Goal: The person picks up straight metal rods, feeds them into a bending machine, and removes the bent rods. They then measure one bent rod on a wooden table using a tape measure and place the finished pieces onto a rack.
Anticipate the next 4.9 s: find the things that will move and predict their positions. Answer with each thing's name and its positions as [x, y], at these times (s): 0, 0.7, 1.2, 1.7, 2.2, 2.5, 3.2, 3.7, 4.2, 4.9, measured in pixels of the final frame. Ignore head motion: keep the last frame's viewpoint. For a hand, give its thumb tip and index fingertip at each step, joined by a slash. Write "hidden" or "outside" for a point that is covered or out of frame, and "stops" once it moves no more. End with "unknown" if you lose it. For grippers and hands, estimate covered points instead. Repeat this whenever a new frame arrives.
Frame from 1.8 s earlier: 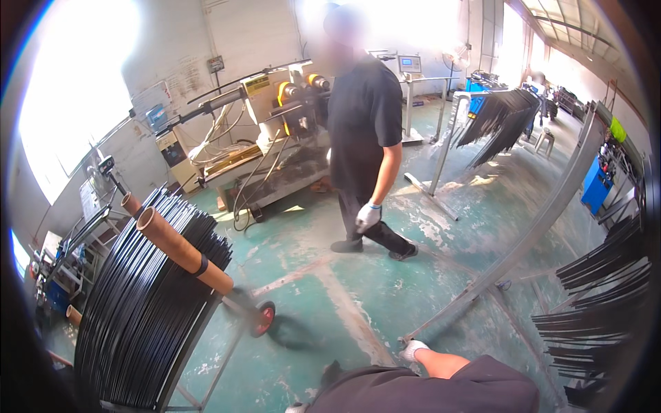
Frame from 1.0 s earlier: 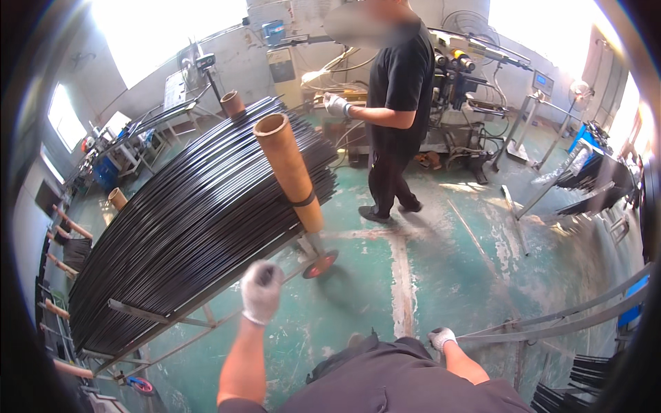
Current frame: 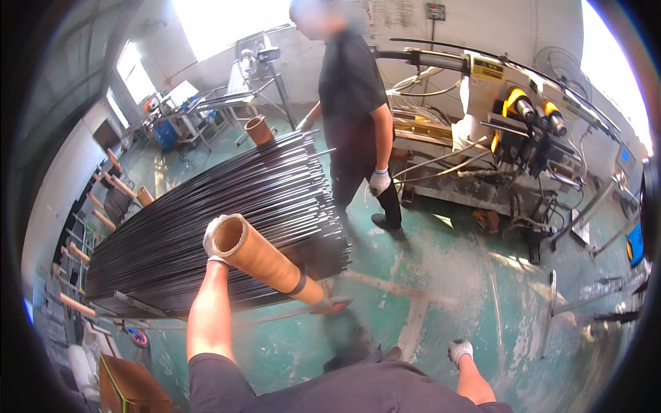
white and green tape measure: [218, 224] [228, 204] [235, 225] stops
bunch of black metal rods: hidden hidden hidden hidden hidden hidden hidden hidden [210, 173] [306, 171]
left hand: [237, 225]/[233, 224] [245, 221]/[241, 214] [236, 324]/[234, 323] [298, 207]/[296, 206] stops
right hand: [451, 346]/[450, 347] [379, 176]/[381, 170] [328, 155]/[330, 152] [288, 175]/[291, 159] [288, 172]/[291, 167] [290, 167]/[291, 164] [287, 161]/[289, 166] [284, 158]/[286, 164] [282, 171]/[295, 165] [455, 133]/[452, 120]

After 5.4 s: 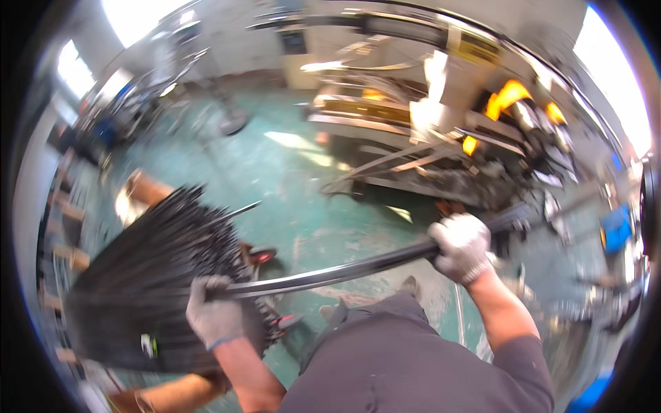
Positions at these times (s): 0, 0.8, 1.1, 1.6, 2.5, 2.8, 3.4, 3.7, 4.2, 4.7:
bunch of black metal rods: [294, 282] [465, 192] [474, 168] [518, 158] [522, 151] [523, 160] [545, 130] [531, 134] [472, 53] [463, 63]
left hand: [204, 279]/[202, 285] [360, 118]/[363, 117] [420, 105]/[426, 107] [390, 92]/[398, 96] [388, 98]/[394, 99] [410, 106]/[417, 108] [404, 106]/[410, 106] [410, 103]/[420, 107] [260, 102]/[269, 101] [259, 98]/[266, 97]
right hand: [440, 248]/[442, 239] [562, 206]/[564, 208] [538, 185]/[540, 181] [546, 167]/[543, 168] [537, 158]/[534, 156] [543, 161]/[538, 159] [534, 187]/[527, 194] [513, 212]/[510, 212] [467, 243]/[466, 248] [458, 237]/[455, 245]

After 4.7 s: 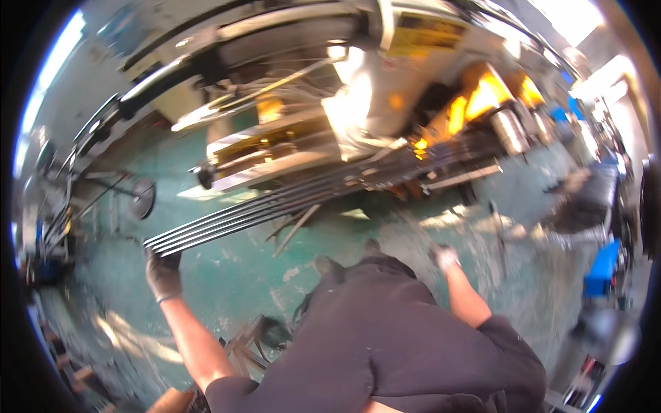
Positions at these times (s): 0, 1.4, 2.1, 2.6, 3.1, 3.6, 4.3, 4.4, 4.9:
bunch of black metal rods: [449, 155] [503, 134] [503, 134] [503, 134] [503, 134] [503, 134] [504, 148] [506, 147] [529, 145]
left hand: [147, 249]/[152, 239] [338, 233]/[335, 231] [333, 262]/[326, 264] [345, 254]/[341, 255] [340, 241]/[335, 240] [360, 249]/[355, 245] [504, 200]/[501, 191] [543, 162]/[539, 150] unknown
right hand: [428, 243]/[428, 251] [457, 215]/[458, 220] [457, 236]/[457, 241] [462, 246]/[463, 250] [460, 229]/[460, 231] [501, 182]/[497, 182] [520, 142]/[511, 134] [519, 139]/[510, 131] [503, 117]/[499, 112]

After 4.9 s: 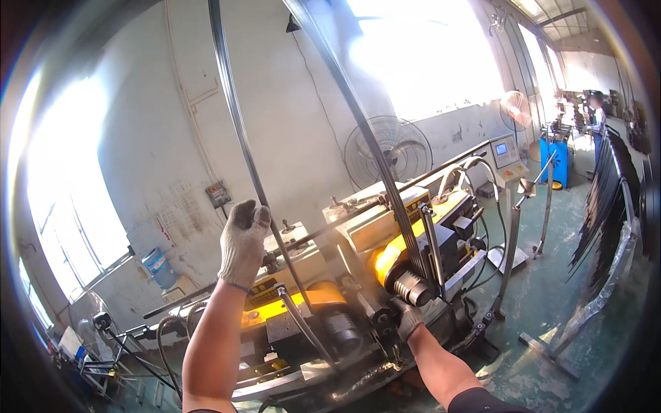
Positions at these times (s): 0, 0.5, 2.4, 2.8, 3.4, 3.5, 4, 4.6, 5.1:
bunch of black metal rods: [384, 322] [387, 321] [429, 349] [594, 323] [642, 246] [640, 247] [624, 193] hidden hidden
single U-shaped black rod: hidden hidden hidden hidden hidden hidden [633, 199] [552, 382] hidden
left hand: [266, 208]/[257, 203] [261, 185]/[254, 189] unknown
right hand: [396, 297]/[392, 295] [393, 296]/[388, 295] [439, 323]/[435, 327] [598, 299]/[594, 307] [636, 226]/[637, 222] [633, 229]/[633, 226] [629, 215]/[626, 211] [561, 380]/[554, 380] unknown

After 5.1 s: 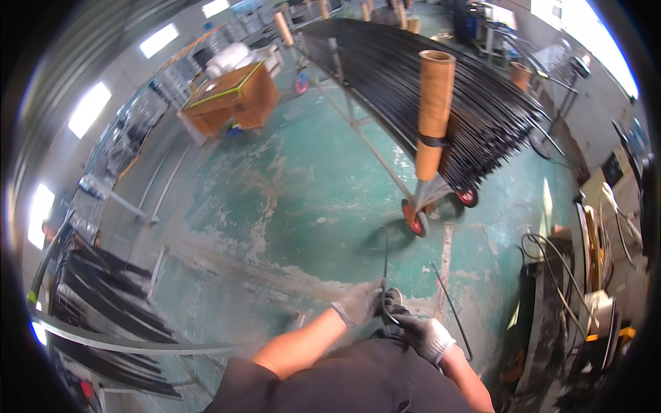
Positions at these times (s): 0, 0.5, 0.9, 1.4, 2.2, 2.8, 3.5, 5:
single U-shaped black rod: [413, 329] [328, 210] [274, 154] [270, 120] [256, 90] [249, 82] stops
left hand: [380, 280]/[389, 287] [299, 187]/[296, 181] [250, 141]/[249, 135] [243, 105]/[238, 101] [238, 96]/[237, 97] [239, 88]/[238, 90] [250, 85]/[249, 87] [249, 87]/[248, 87]
right hand: [400, 332]/[394, 315] [321, 218]/[316, 213] [290, 154]/[291, 146] [296, 111]/[297, 118] [265, 74]/[268, 76] [252, 75]/[253, 75] [254, 82]/[251, 83] [256, 77]/[256, 77]

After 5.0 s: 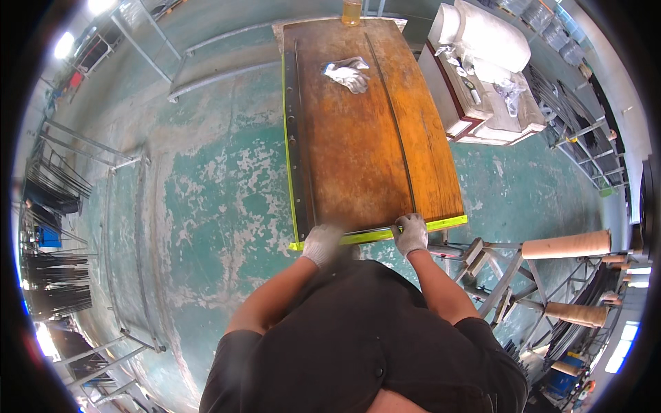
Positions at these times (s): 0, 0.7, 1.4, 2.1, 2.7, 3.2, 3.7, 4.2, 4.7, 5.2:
single U-shaped black rod: [364, 230] [364, 232] [364, 232] [366, 232] [362, 232] [399, 184] [367, 235] [362, 236] stops
left hand: [337, 244]/[339, 236] [288, 261]/[289, 255] [286, 262]/[286, 257] [289, 259]/[289, 254] [280, 264]/[280, 259] [279, 257]/[279, 252] [297, 222]/[298, 217] [292, 237]/[293, 232] [304, 244]/[305, 240] [302, 248]/[301, 243]
right hand: [395, 227]/[397, 225] [379, 236]/[381, 229] [362, 244]/[364, 235] [354, 244]/[356, 236] [321, 239]/[326, 236] [392, 162]/[391, 164] [443, 198]/[429, 195] [406, 218]/[410, 209] [361, 236]/[356, 233] [354, 238]/[350, 235]

